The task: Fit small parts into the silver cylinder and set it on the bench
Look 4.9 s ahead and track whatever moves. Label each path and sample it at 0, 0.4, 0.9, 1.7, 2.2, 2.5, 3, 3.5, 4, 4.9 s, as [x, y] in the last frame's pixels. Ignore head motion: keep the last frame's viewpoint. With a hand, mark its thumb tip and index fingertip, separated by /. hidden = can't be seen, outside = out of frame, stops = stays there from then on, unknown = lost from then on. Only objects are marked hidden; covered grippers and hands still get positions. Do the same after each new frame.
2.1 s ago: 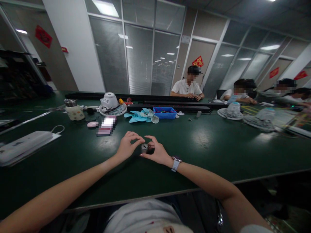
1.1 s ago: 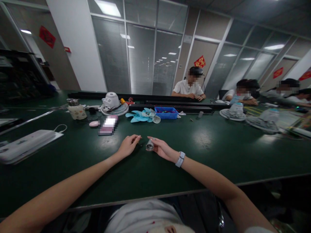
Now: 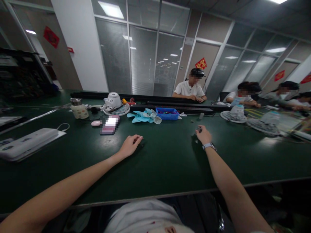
silver metal cylinder: [199, 130] [199, 131] [199, 131] [199, 131] [200, 131] [165, 133] [148, 144] [151, 141] [203, 130] [202, 131]
left hand: [142, 137]/[143, 139] [140, 135]/[139, 135] [138, 134]/[137, 134] [139, 135]/[138, 134] [139, 135]/[138, 135] [143, 139]/[141, 135] [146, 137]/[147, 136] [143, 143]/[144, 141] [140, 138]/[142, 139] [138, 135]/[138, 135]
right hand: [197, 130]/[199, 127] [171, 131]/[173, 122] [149, 150]/[140, 149] [201, 126]/[199, 123] [196, 128]/[200, 125] [163, 136]/[165, 127] [145, 151]/[147, 137] [150, 146]/[151, 137] [200, 130]/[204, 128] [148, 148]/[140, 147]

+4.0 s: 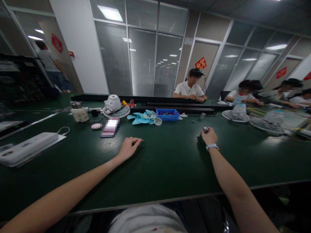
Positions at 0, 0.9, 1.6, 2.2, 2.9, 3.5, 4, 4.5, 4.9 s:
silver metal cylinder: [205, 131] [204, 133] [204, 133] [204, 133] [198, 130] [149, 148] [149, 148] [153, 142] [157, 143]
left hand: [141, 140]/[143, 141] [138, 138]/[138, 137] [139, 138]/[139, 139] [139, 139]/[139, 139] [141, 140]/[140, 139] [149, 145]/[150, 143] [143, 138]/[144, 138] [141, 140]/[142, 136] [141, 139]/[141, 137]
right hand: [201, 131]/[206, 129] [149, 150]/[140, 149] [206, 125]/[205, 122] [206, 126]/[205, 123] [192, 131]/[196, 127] [146, 155]/[148, 147] [146, 155]/[149, 147] [153, 143]/[153, 141] [157, 138]/[155, 141]

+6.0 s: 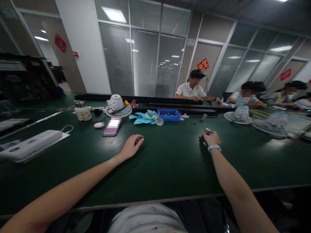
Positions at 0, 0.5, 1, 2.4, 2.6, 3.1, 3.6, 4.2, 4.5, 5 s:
silver metal cylinder: [207, 133] [206, 133] [206, 133] [206, 132] [199, 130] [151, 148] [150, 149] [154, 144] [157, 144] [199, 127]
left hand: [143, 139]/[143, 138] [140, 136]/[139, 134] [141, 137]/[140, 135] [142, 139]/[141, 137] [142, 139]/[141, 137] [148, 145]/[151, 142] [148, 142]/[149, 141] [142, 139]/[144, 140] stops
right hand: [202, 132]/[209, 132] [143, 156]/[140, 146] [159, 142]/[153, 139] [202, 132]/[208, 130] [196, 130]/[201, 128] [147, 156]/[147, 147] [147, 155]/[148, 149] [153, 142]/[151, 143] [157, 139]/[153, 141] [194, 126]/[197, 125]

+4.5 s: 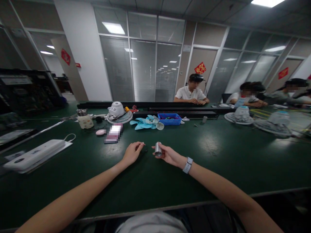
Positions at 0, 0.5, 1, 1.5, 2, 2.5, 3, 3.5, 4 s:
silver metal cylinder: [158, 149] [200, 130] [202, 133] [204, 135] [204, 135] [204, 135] [204, 135] [205, 134] [159, 144]
left hand: [143, 144]/[145, 145] [143, 143]/[145, 146] [142, 142]/[143, 143] [140, 141]/[140, 141] [141, 141]/[141, 142] [141, 142]/[141, 142] [142, 142]/[141, 142] [142, 143]/[141, 143] [145, 144]/[144, 143]
right hand: [158, 143]/[154, 146] [195, 129]/[197, 128] [188, 130]/[193, 123] [149, 156]/[143, 155] [194, 128]/[189, 125] [206, 129]/[203, 128] [207, 130]/[205, 127] [202, 133]/[207, 131] [157, 149]/[156, 140]

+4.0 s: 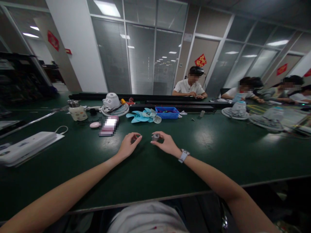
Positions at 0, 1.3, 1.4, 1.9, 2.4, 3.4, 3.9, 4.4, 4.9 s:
silver metal cylinder: [155, 137] [146, 149] [149, 145] [197, 126] [193, 128] [193, 128] [193, 128] [193, 128] hidden
small black part: hidden hidden hidden hidden [141, 145] [195, 124] hidden hidden hidden
left hand: [141, 137]/[141, 136] [143, 145]/[144, 144] [143, 145]/[144, 144] [144, 145]/[144, 143] [140, 138]/[141, 138] stops
right hand: [153, 142]/[153, 134] [143, 156]/[146, 144] [147, 151]/[149, 140] [192, 125]/[196, 124] [170, 131]/[171, 123] [197, 124]/[195, 122] [195, 123]/[192, 122] [195, 123]/[194, 122] [188, 129]/[191, 123]

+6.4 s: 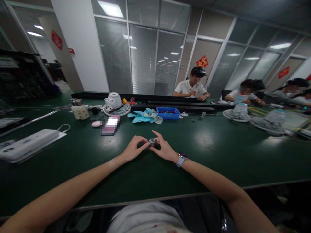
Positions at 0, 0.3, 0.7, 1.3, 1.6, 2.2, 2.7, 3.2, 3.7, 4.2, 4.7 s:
silver metal cylinder: [152, 142] [151, 147] [150, 148] [150, 148] [150, 148] [149, 148] [149, 149] [181, 128] [196, 128] stops
left hand: [148, 144]/[148, 144] [149, 144]/[150, 142] [150, 144]/[151, 144] [149, 145]/[151, 143] [148, 144]/[150, 144] [145, 142]/[144, 144] [143, 145]/[143, 146] [148, 146]/[146, 145] [148, 145]/[146, 143] [140, 135]/[141, 139] [141, 135]/[141, 139]
right hand: [151, 149]/[153, 131] [149, 154]/[148, 134] [148, 155]/[147, 137] [148, 155]/[146, 138] [148, 155]/[146, 139] [147, 157]/[147, 137] [147, 157]/[147, 136] [177, 128]/[178, 123] [193, 129]/[198, 124] [151, 150]/[146, 145] [148, 153]/[144, 151]

